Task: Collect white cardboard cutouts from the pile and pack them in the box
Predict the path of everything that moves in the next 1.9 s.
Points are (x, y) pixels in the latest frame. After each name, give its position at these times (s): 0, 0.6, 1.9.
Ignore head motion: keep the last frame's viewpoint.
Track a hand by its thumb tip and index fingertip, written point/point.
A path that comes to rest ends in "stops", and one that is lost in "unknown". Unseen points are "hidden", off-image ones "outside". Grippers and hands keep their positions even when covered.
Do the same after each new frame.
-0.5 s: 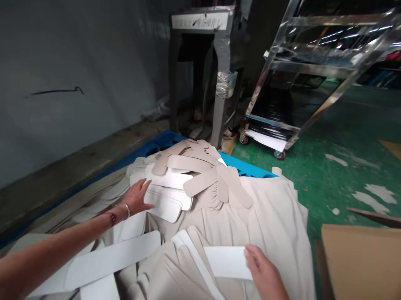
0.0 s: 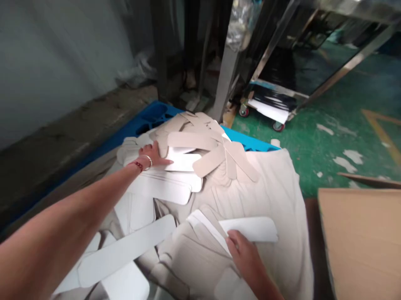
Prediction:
bunch of white cardboard cutouts: (166, 183) (173, 201) hidden
stack of beige and white cardboard cutouts: (200, 246) (192, 263) (202, 260)
left hand: (172, 161)/(154, 141) (164, 198)/(152, 182) unknown
right hand: (229, 241)/(227, 239) (203, 261)/(215, 246) (216, 267)/(224, 247)

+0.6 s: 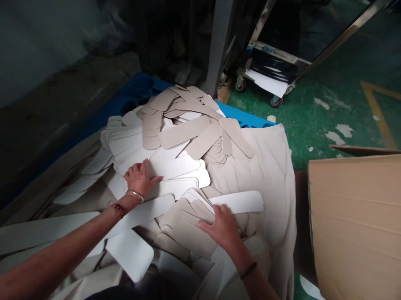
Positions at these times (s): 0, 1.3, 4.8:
stack of beige and white cardboard cutouts: (191, 227) (200, 224) hidden
bunch of white cardboard cutouts: (128, 146) (128, 146) (150, 170)
right hand: (201, 224)/(212, 212) (213, 228)/(219, 212) (303, 199)/(294, 198)

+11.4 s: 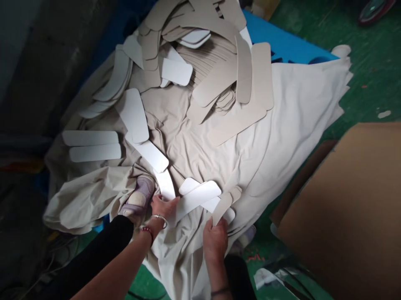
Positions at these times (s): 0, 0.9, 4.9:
stack of beige-backed cardboard cutouts: (224, 208) (208, 206) hidden
left hand: (177, 198)/(161, 197) (200, 229)/(201, 219) unknown
right hand: (213, 218)/(213, 217) (202, 205)/(211, 203) unknown

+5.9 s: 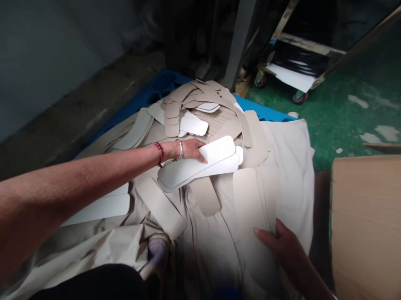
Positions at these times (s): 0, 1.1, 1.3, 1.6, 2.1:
small stack of white cardboard cutouts: (199, 163) (170, 204) (173, 202) (173, 203) (177, 202)
left hand: (204, 164)/(206, 157) (176, 192)/(171, 191) (177, 194)/(172, 190) (177, 193)/(172, 190) (180, 188)/(174, 184)
right hand: (256, 228)/(258, 228) (206, 207)/(219, 198) (206, 207)/(215, 197) (213, 209)/(220, 193) unknown

